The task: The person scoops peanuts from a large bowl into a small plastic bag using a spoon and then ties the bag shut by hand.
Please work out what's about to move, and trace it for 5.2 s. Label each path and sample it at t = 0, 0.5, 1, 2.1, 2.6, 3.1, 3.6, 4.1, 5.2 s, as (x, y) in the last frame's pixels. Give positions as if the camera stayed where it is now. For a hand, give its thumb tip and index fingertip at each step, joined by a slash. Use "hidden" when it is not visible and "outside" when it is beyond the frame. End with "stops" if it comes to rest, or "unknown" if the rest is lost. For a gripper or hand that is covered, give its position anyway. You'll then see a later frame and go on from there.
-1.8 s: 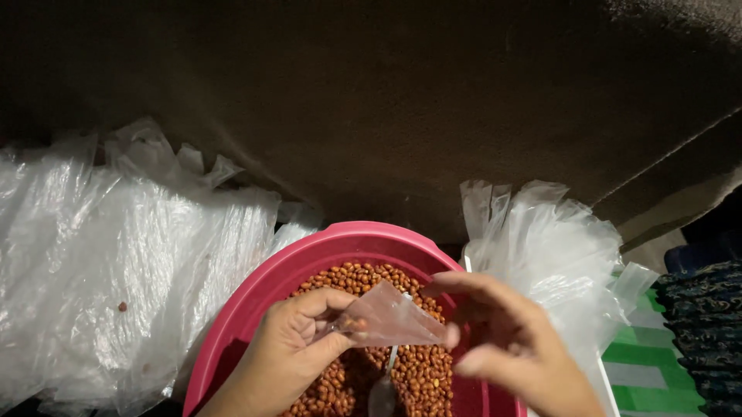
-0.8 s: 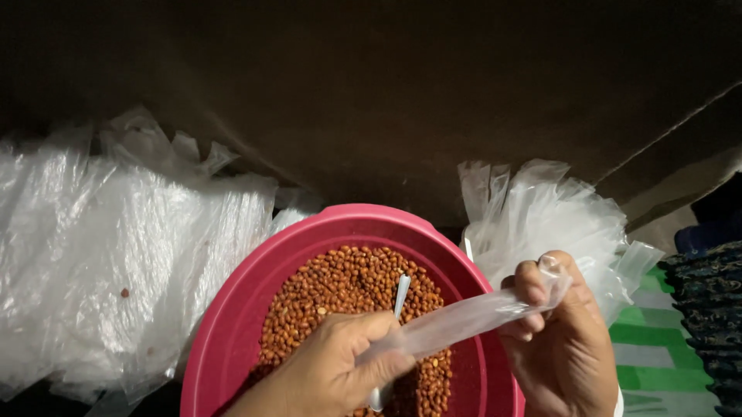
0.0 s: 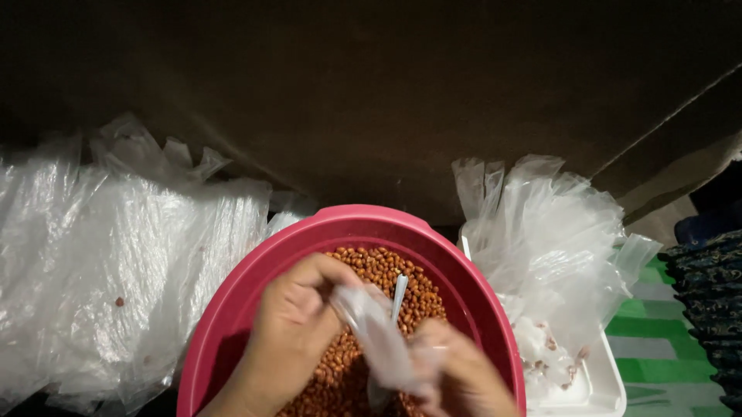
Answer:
metal spoon: (392, 330) (392, 330) (392, 330) (392, 330) (392, 330) (392, 330) (392, 330) (390, 337) (456, 295)
small clear plastic bag: (380, 338) (403, 368) (385, 330) (380, 312) (395, 325) (573, 335) hidden hidden hidden
small clear plastic bag: hidden hidden hidden hidden hidden hidden (231, 226) (335, 237) (346, 289)
left hand: (364, 299)/(364, 291) (411, 375)/(419, 383) (380, 337)/(382, 340) (372, 313)/(374, 309) (401, 330)/(401, 314) (193, 224)/(195, 209) (222, 220)/(224, 223) (307, 263)/(305, 239) (358, 311)/(363, 277)
right hand: (414, 349)/(420, 357) (392, 301)/(401, 308) (435, 273)/(436, 278) (395, 321)/(394, 315) (409, 326)/(400, 315) (587, 324)/(571, 332) (518, 307)/(516, 287) (415, 302)/(423, 271) (474, 267)/(467, 279)

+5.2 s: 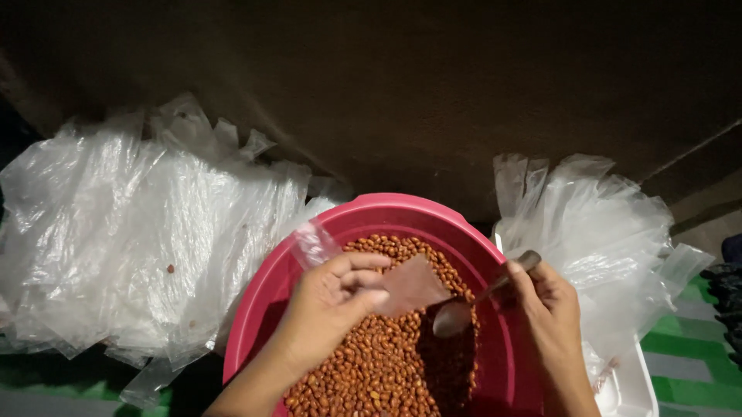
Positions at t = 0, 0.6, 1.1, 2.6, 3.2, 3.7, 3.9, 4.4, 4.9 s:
metal spoon: (487, 293) (495, 301) (556, 231) (547, 243) (595, 251) (442, 343) (436, 348) stops
small clear plastic bag: (377, 278) (390, 286) (409, 304) (391, 295) (391, 290) (397, 297) (398, 301) (417, 346) (413, 350)
left hand: (387, 300)/(394, 268) (388, 301)/(374, 300) (400, 321)/(392, 304) (383, 310)/(387, 284) (384, 302)/(385, 276) (382, 314)/(395, 291) (380, 315)/(399, 293) (399, 345)/(429, 333) (449, 391)/(449, 353)
right hand: (504, 268)/(496, 279) (538, 266)/(533, 276) (611, 185)/(603, 181) (592, 215)/(591, 215) (676, 232)/(649, 228) (464, 343)/(483, 304) (448, 392)/(453, 355) (431, 367)/(434, 334) (430, 357)/(423, 341)

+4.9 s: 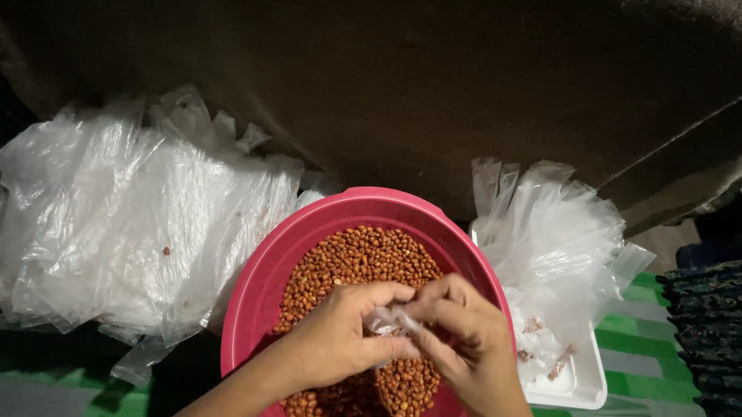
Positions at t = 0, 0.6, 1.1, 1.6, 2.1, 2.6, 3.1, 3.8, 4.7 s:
metal spoon: (412, 322) (412, 322) (412, 322) (412, 322) (412, 322) (412, 322) (412, 322) (412, 327) (414, 342)
small clear plastic bag: (392, 323) (455, 328) (421, 306) (392, 341) (394, 310) (386, 349) (559, 338) hidden hidden
small clear plastic bag: hidden hidden hidden hidden hidden hidden hidden (182, 188) (337, 216)
left hand: (422, 358)/(423, 327) (408, 334)/(393, 354) (361, 295)/(371, 296) (387, 333)/(397, 319) (378, 327)/(386, 320) (392, 350)/(393, 358) (185, 260)/(184, 248) (195, 207)/(175, 210) (309, 241)/(316, 239)
right hand: (406, 328)/(401, 314) (530, 310)/(520, 306) (487, 324)/(482, 309) (417, 321)/(409, 318) (380, 349)/(388, 323) (391, 345)/(388, 339) (569, 335)/(570, 330) (448, 305)/(431, 289) (428, 313)/(418, 318)

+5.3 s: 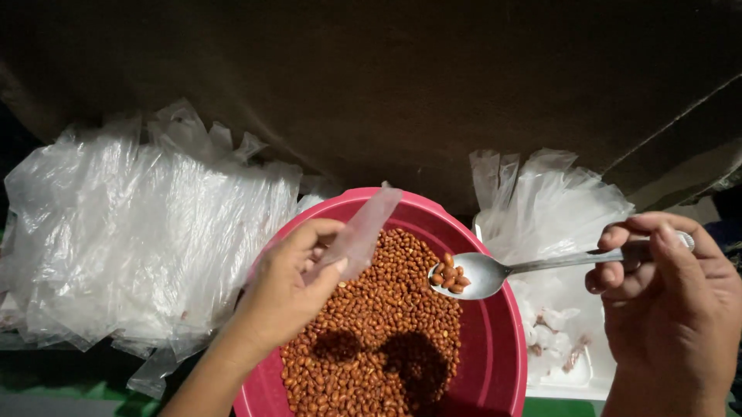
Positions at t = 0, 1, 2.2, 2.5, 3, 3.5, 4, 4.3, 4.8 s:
metal spoon: (556, 262) (528, 242) (454, 305) (510, 253) (491, 245) (477, 241) (499, 259) (403, 337) (403, 337)
small clear plastic bag: (354, 241) (364, 275) (356, 297) (366, 293) (366, 287) (371, 286) (375, 282) (374, 284) (405, 259)
left hand: (342, 269)/(348, 242) (352, 281)/(361, 272) (364, 295)/(365, 286) (373, 305)/(375, 278) (369, 300)/(375, 277) (366, 301)/(380, 279) (374, 303)/(376, 272) (374, 299)/(375, 272) (393, 285)/(400, 295)
right hand: (656, 232)/(633, 228) (609, 222)/(591, 214) (505, 278)/(491, 280) (592, 234)/(573, 229) (576, 214)/(555, 216) (561, 206)/(541, 209) (563, 233)/(543, 236) (437, 283)/(453, 238) (466, 203)/(465, 215)

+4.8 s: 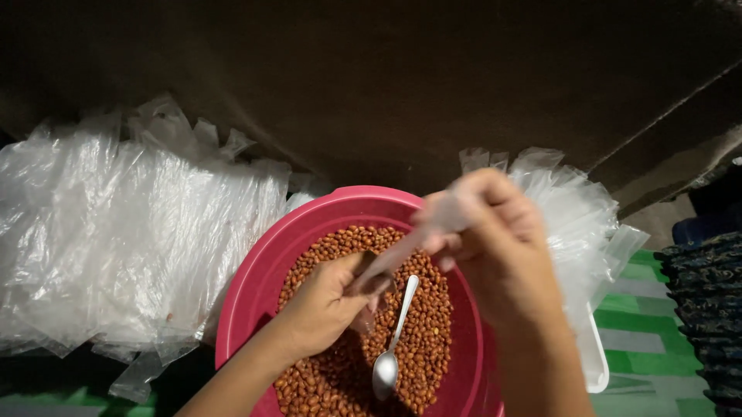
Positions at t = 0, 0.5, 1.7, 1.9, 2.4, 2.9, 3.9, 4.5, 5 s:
metal spoon: (397, 336) (397, 336) (397, 336) (397, 336) (397, 336) (397, 336) (396, 337) (399, 272) (427, 269)
small clear plastic bag: (394, 257) (420, 259) (367, 285) (369, 291) (394, 316) (608, 307) hidden hidden hidden
small clear plastic bag: hidden hidden hidden hidden hidden hidden (337, 193) (327, 244) (349, 239)
left hand: (382, 283)/(390, 293) (381, 298)/(366, 325) (366, 285)/(377, 275) (372, 286)/(372, 278) (396, 307)/(396, 326) (205, 201)/(198, 187) (320, 238)/(309, 240) (333, 243)/(339, 264) (356, 268)/(337, 270)
right hand: (456, 200)/(454, 212) (388, 257)/(379, 273) (387, 301)/(400, 261) (366, 311)/(371, 293) (401, 308)/(390, 299) (620, 309)/(622, 304) (404, 292)/(418, 269) (442, 246)/(429, 252) (492, 231)/(481, 238)

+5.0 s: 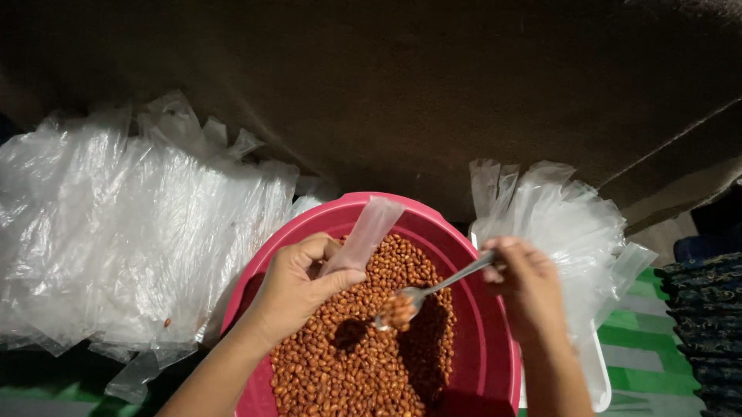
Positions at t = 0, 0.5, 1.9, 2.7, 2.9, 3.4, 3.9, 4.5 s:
metal spoon: (444, 284) (519, 254) (522, 213) (517, 213) (511, 214) (480, 249) (462, 264) (552, 230)
small clear plastic bag: (357, 246) (370, 244) (381, 301) (372, 312) stops
left hand: (363, 275)/(344, 276) (363, 262)/(375, 264) (400, 331)/(357, 315) (396, 328)/(382, 314) (398, 332)/(388, 312) (398, 330)/(386, 313) (399, 330)/(397, 303) (400, 325)/(397, 304)
right hand: (500, 243)/(488, 249) (596, 214)/(579, 222) (629, 140)/(608, 157) (636, 133)/(612, 152) (623, 136)/(597, 153) (537, 209)/(523, 217) (512, 230)/(502, 234) (673, 194)/(661, 204)

